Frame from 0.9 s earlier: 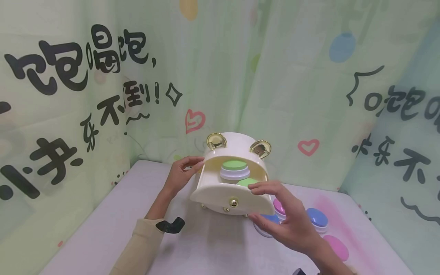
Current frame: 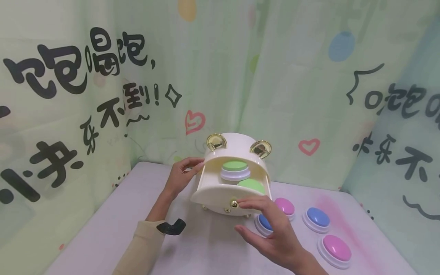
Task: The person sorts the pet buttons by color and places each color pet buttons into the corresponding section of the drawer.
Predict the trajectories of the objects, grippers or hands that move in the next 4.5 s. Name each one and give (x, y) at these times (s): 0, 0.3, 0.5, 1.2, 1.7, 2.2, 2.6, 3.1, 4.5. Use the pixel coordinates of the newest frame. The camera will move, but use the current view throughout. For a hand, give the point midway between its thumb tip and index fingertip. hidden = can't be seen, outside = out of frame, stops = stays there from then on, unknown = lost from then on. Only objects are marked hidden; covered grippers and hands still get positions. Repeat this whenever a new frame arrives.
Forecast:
cream arched drawer with gold knob: (232, 196) (232, 196) (232, 196) (232, 196) (232, 196) (232, 192) (233, 187) (233, 181) (234, 175)
right hand: (245, 216) (241, 215) (240, 211) (239, 206) (239, 204) (239, 199) (241, 194) (241, 189) (240, 180)

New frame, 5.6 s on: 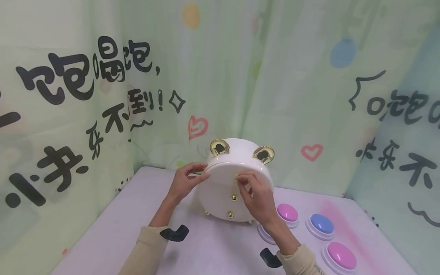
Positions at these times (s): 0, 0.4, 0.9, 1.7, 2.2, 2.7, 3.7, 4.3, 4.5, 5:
cream rectangular drawer with gold knob: (234, 198) (234, 198) (234, 198) (234, 198) (235, 197) (234, 197) (235, 198) (235, 200) (234, 202) (235, 208)
right hand: (243, 181) (243, 181) (243, 181) (244, 193) (240, 197) (239, 197) (239, 199) (239, 203) (238, 206) (239, 215)

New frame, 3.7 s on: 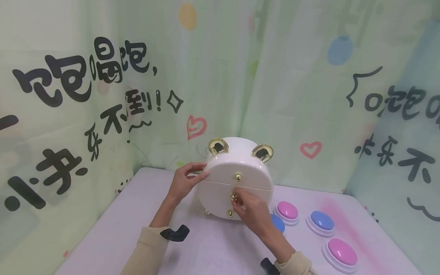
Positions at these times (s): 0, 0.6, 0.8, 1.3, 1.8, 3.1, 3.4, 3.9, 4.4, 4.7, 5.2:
cream rectangular drawer with gold knob: (234, 197) (234, 199) (234, 201) (234, 207) (234, 211) stops
right hand: (238, 198) (238, 202) (238, 205) (239, 214) (238, 219) (259, 213) (271, 207) (289, 203) (294, 207) (290, 213) (283, 220)

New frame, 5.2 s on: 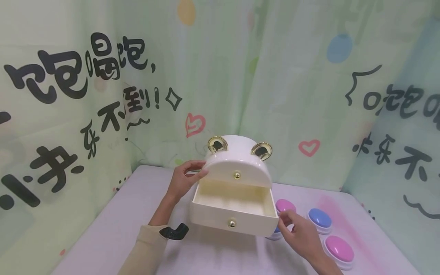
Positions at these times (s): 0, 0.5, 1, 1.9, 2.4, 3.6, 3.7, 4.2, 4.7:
blue pet button with white base: (276, 231) (279, 225) (280, 226) (279, 224) (279, 224) (288, 211) (289, 208) (292, 201) (291, 196)
right hand: (282, 218) (279, 218) (278, 222) (276, 221) (277, 220) (293, 209) (295, 207) (299, 200) (298, 196)

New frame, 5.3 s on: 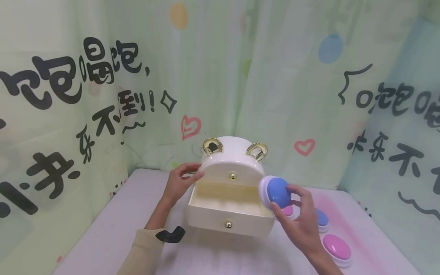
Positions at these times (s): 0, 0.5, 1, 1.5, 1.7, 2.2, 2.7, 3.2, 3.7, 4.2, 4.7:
blue pet button with white base: (276, 193) (262, 196) (254, 198) (253, 200) (253, 200) (246, 209) stops
right hand: (285, 194) (271, 196) (262, 197) (261, 198) (260, 198) (261, 198) (266, 196) (279, 192) (290, 192) (299, 192) (306, 194)

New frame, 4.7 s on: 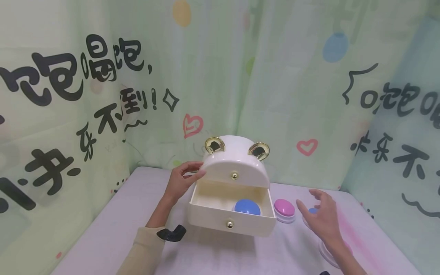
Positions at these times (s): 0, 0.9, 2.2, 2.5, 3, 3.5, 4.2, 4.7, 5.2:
blue pet button with white base: (313, 213) (313, 213) (313, 213) (314, 217) (315, 217) (314, 217) (315, 213) (312, 206) (306, 204)
right hand: (308, 195) (315, 202) (317, 208) (317, 208) (317, 211) (318, 211) (319, 204) (316, 199) (310, 195)

